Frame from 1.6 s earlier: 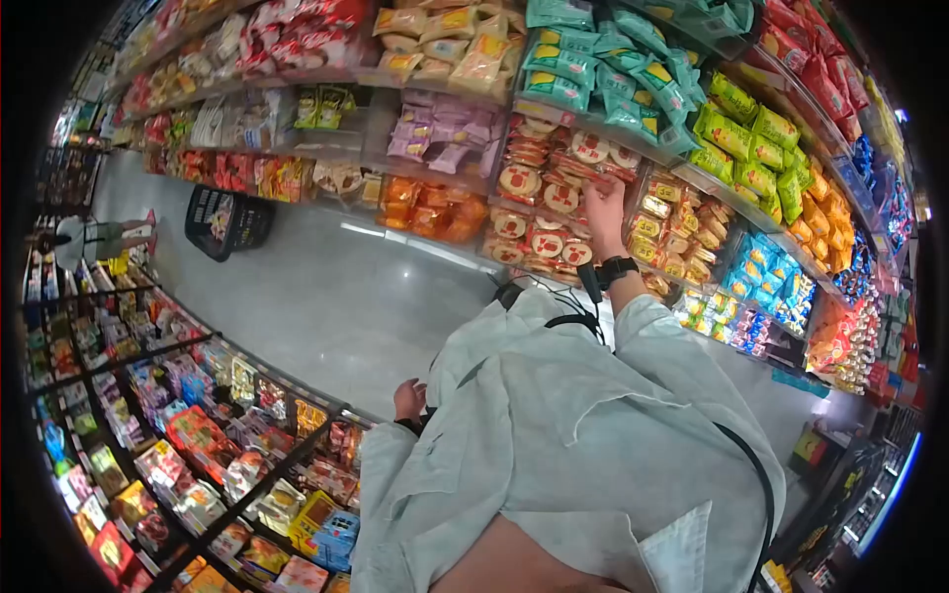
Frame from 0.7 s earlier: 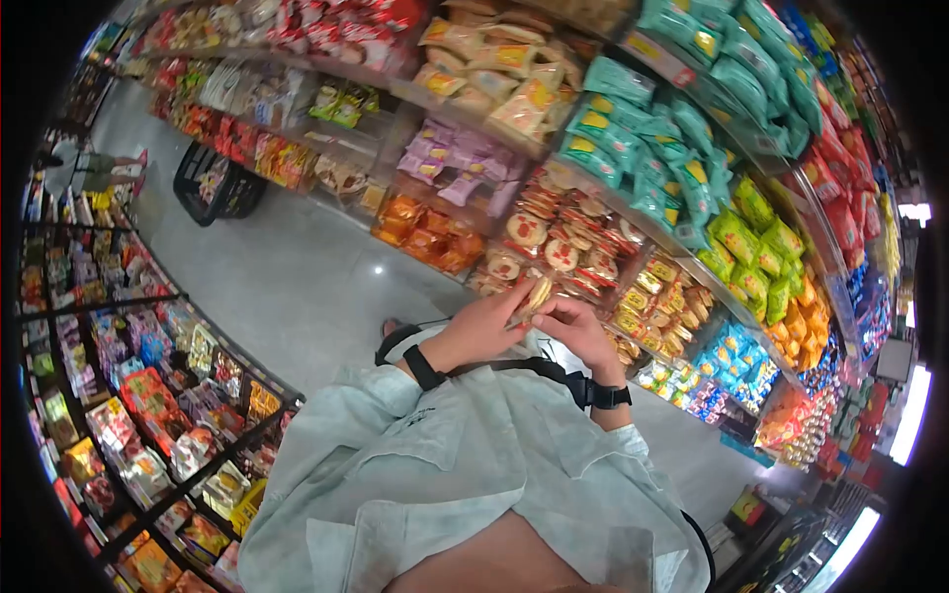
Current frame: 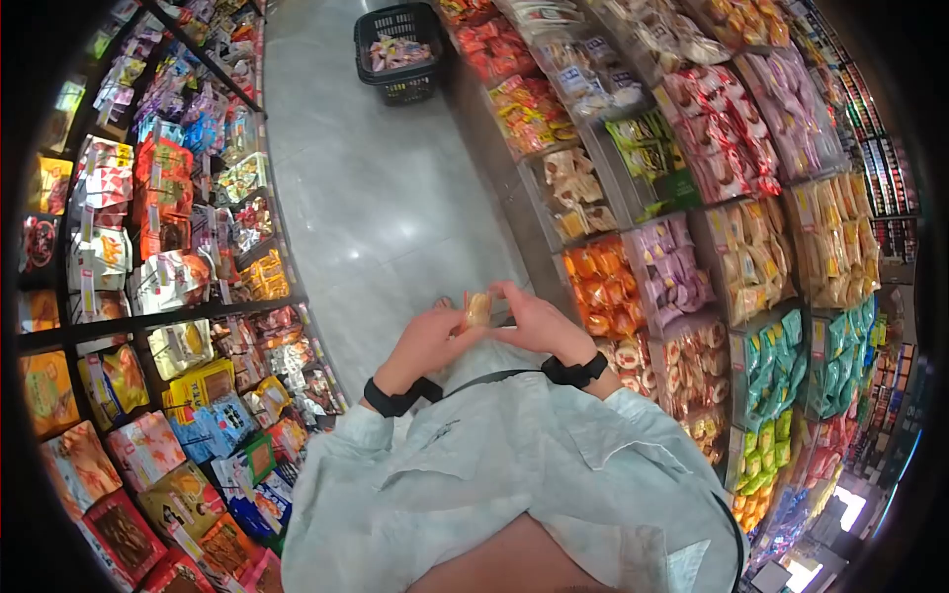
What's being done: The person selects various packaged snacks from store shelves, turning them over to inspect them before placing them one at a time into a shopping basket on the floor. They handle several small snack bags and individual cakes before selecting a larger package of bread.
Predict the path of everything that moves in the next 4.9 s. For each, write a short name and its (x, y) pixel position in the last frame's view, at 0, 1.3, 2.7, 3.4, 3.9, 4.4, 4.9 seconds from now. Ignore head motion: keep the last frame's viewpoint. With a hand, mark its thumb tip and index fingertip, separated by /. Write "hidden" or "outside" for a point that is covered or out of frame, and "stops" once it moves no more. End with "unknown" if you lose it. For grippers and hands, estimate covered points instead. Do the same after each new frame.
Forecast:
round cake in clear red-printed wrapper: (476, 310) (455, 51) hidden hidden hidden hidden hidden
left hand: (480, 333)/(468, 329) (457, 46)/(440, 50) outside/(383, 1) (387, 48)/(400, 53) (349, 174)/(363, 180) (511, 269)/(516, 274) (592, 292)/(594, 291)
right hand: (493, 333)/(498, 293) (457, 64)/(464, 56) outside (360, 72)/(370, 80) (362, 182)/(373, 193) (472, 296)/(473, 306) (589, 347)/(587, 350)

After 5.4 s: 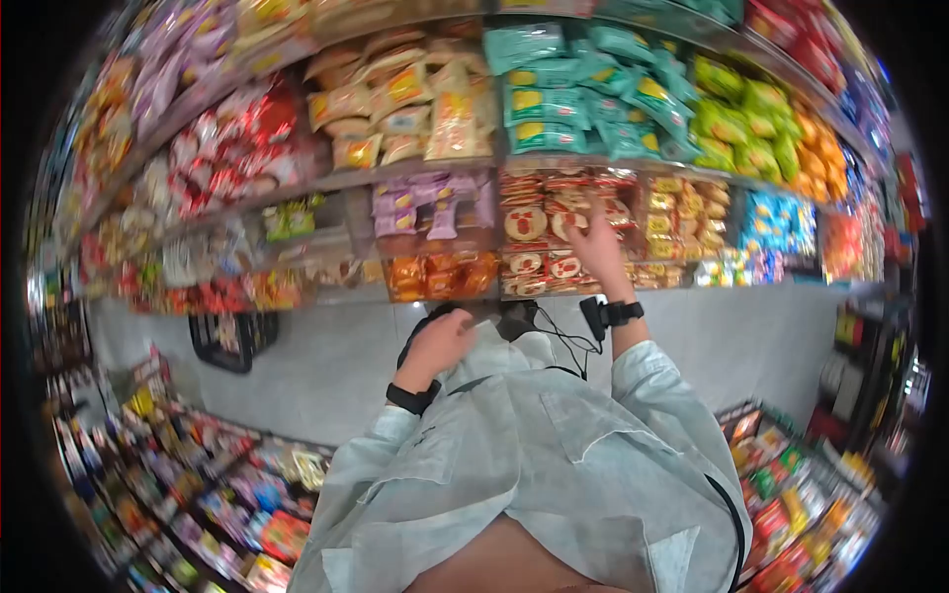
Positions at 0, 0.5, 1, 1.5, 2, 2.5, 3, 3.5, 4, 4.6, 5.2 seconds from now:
round cake in clear red-printed wrapper: hidden (518, 267) (342, 435) (276, 424) (229, 375) (178, 382) hidden hidden hidden hidden hidden
left hand: (473, 335)/(466, 322) (445, 375)/(437, 355) (360, 451)/(331, 426) (291, 434)/(282, 425) (237, 385)/(237, 387) (185, 392)/(185, 389) (194, 377)/(195, 371) (220, 379)/(221, 369) (300, 426)/(305, 416) (463, 401)/(488, 380) (575, 237)/(555, 201)
right hand: (568, 225)/(588, 196) (514, 287)/(528, 257) (349, 437)/(351, 428) (269, 420)/(270, 409) (224, 371)/(224, 362) (177, 383)/(171, 369) (177, 379)/(179, 367) (230, 405)/(234, 391) (322, 457)/(330, 445) (444, 454)/(459, 446) (585, 381)/(591, 368)

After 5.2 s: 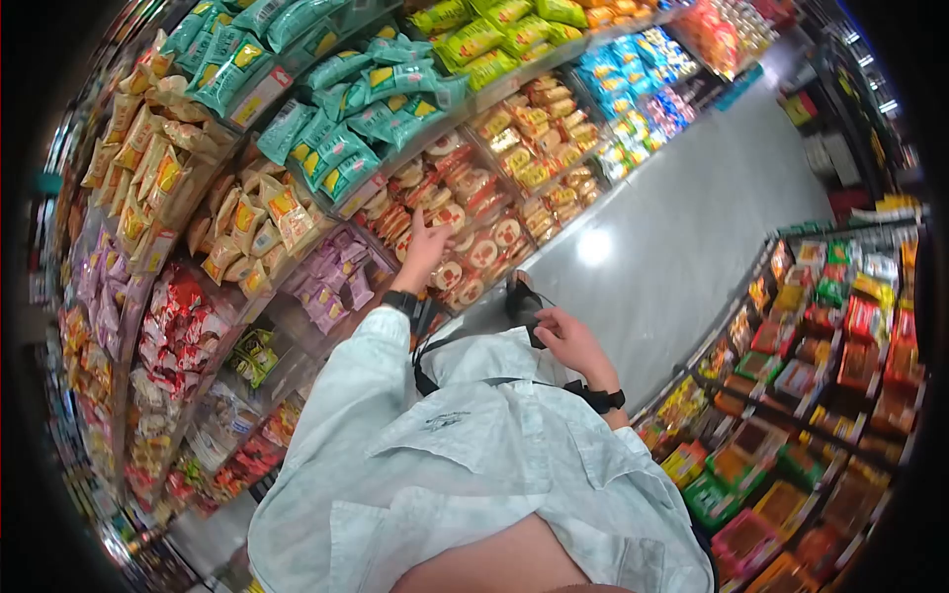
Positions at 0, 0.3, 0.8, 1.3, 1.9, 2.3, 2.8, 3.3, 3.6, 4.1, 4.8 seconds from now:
round cake in clear red-printed wrapper: (446, 218) (444, 213) (435, 364) (400, 510) (335, 533) (283, 532) (236, 534) hidden hidden hidden hidden
left hand: (447, 226)/(420, 211) (443, 216)/(429, 207) (437, 388)/(434, 376) (404, 528)/(400, 520) (346, 545)/(339, 541) (286, 545)/(282, 541) (256, 547)/(252, 544) (242, 516)/(239, 507) (254, 510)/(251, 498) (311, 509)/(311, 495) (339, 420)/(343, 402)
right hand: (538, 333)/(540, 319) (557, 284)/(552, 274) (445, 347)/(444, 341) (403, 503)/(395, 495) (331, 535)/(324, 527) (282, 533)/(278, 524) (243, 540)/(239, 532) (249, 524)/(248, 515) (285, 528)/(285, 517) (345, 524)/(348, 512) (391, 453)/(399, 441)

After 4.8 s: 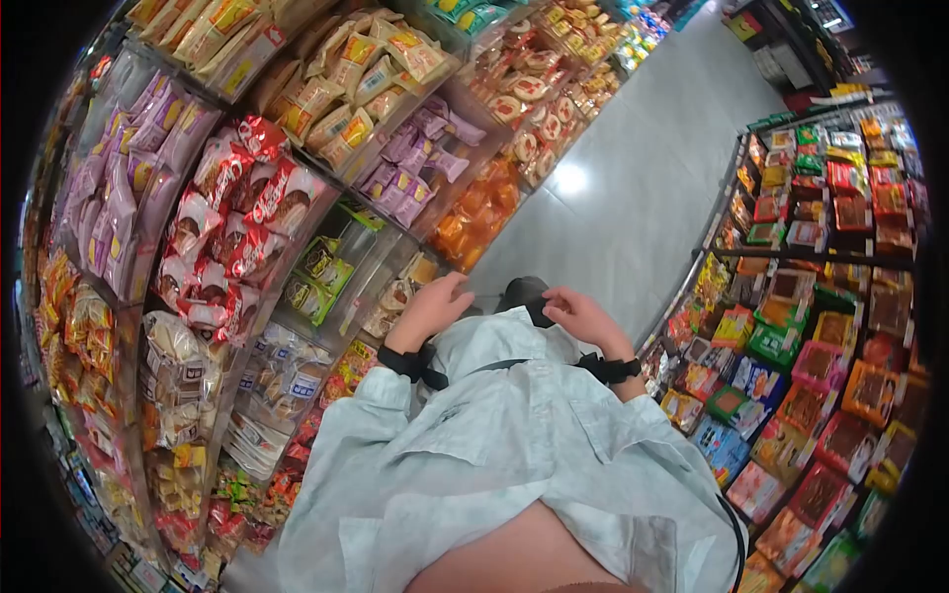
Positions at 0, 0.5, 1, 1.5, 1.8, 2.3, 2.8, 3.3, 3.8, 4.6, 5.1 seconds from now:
round cake in clear red-printed wrapper: hidden hidden (511, 106) (482, 290) (497, 440) (453, 508) (377, 537) (323, 549) hidden hidden hidden
left hand: (469, 298)/(464, 280) (473, 278)/(456, 278) (534, 312)/(516, 317) (549, 360)/(524, 352) (525, 448)/(493, 447) (482, 503)/(462, 506) (388, 547)/(382, 547) (350, 557)/(343, 553) (351, 540)/(348, 532) (497, 488)/(494, 469) (494, 371)/(487, 353)
right hand: (548, 310)/(546, 299) (530, 116)/(524, 101) (519, 104)/(517, 99) (517, 290)/(518, 290) (523, 448)/(522, 452) (463, 520)/(462, 523) (375, 541)/(372, 540) (331, 554)/(322, 553) (361, 548)/(354, 540) (518, 487)/(516, 473) (574, 399)/(577, 383)

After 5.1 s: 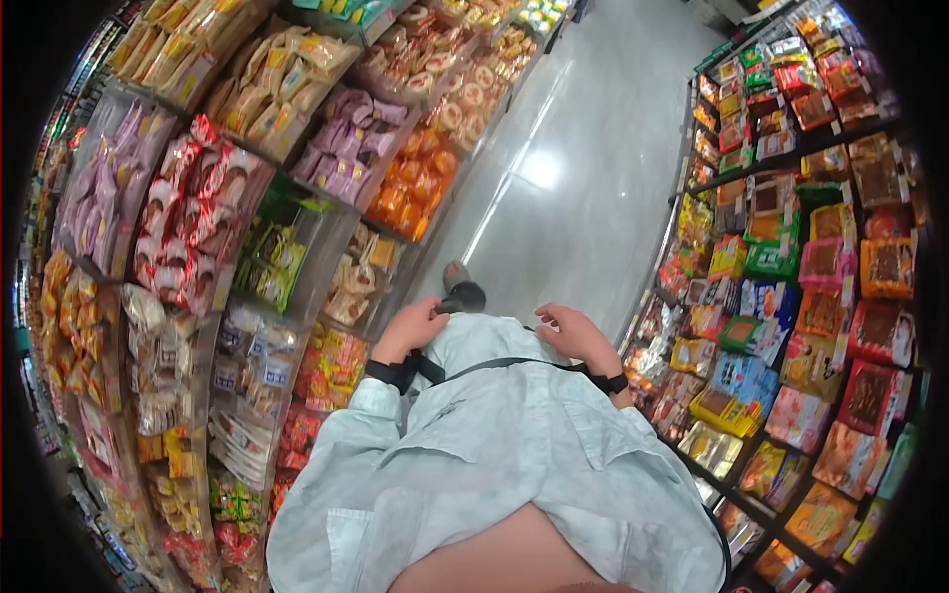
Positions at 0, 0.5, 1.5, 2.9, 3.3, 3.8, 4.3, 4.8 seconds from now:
round cake in clear red-printed wrapper: hidden hidden (433, 55) (373, 442) (338, 475) (339, 564) hidden hidden
left hand: (448, 317)/(440, 303) (449, 181)/(440, 177) (489, 176)/(473, 186) (390, 447)/(377, 465) (348, 486)/(340, 490) (347, 565)/(344, 566) (311, 512)/(305, 502) (399, 438)/(391, 423)
right hand: (539, 330)/(540, 314) (500, 164)/(495, 159) (451, 58)/(447, 58) (362, 428)/(356, 427) (332, 461)/(325, 458) (325, 541)/(318, 536) (329, 505)/(321, 488) (421, 416)/(413, 397)

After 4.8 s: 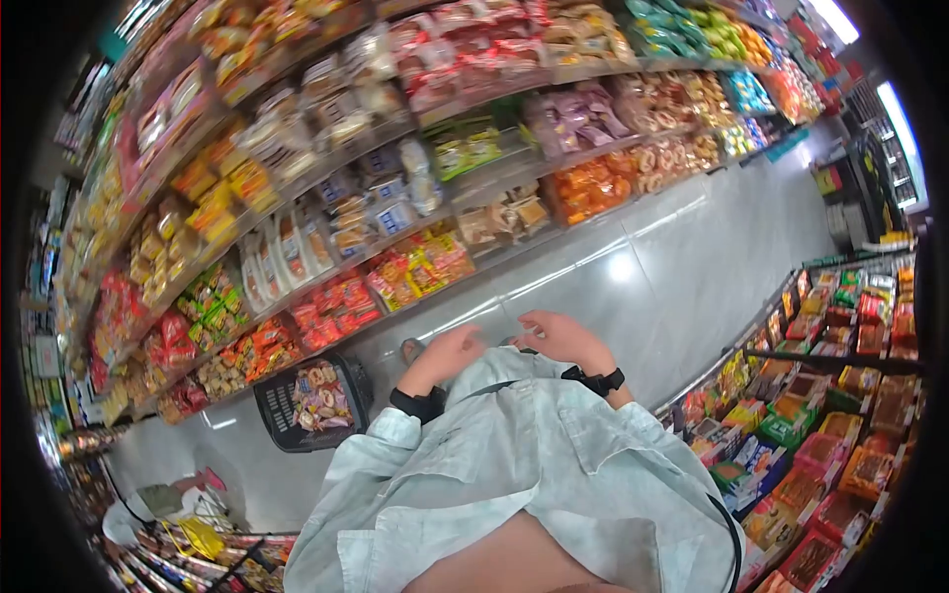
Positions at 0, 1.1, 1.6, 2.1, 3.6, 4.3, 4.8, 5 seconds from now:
round cake in clear red-printed wrapper: hidden hidden hidden (684, 106) (390, 434) (260, 423) hidden hidden
left hand: (481, 348)/(477, 332) (634, 181)/(624, 178) (648, 197)/(633, 198) (660, 240)/(644, 241) (394, 459)/(383, 460) (312, 466)/(309, 459) (363, 410)/(363, 400) (448, 392)/(447, 380)
right hand: (524, 338)/(522, 321) (687, 188)/(685, 185) (672, 125)/(675, 121) (681, 105)/(682, 104) (383, 439)/(364, 432) (329, 434)/(325, 418) (472, 423)/(479, 401) (554, 417)/(560, 399)

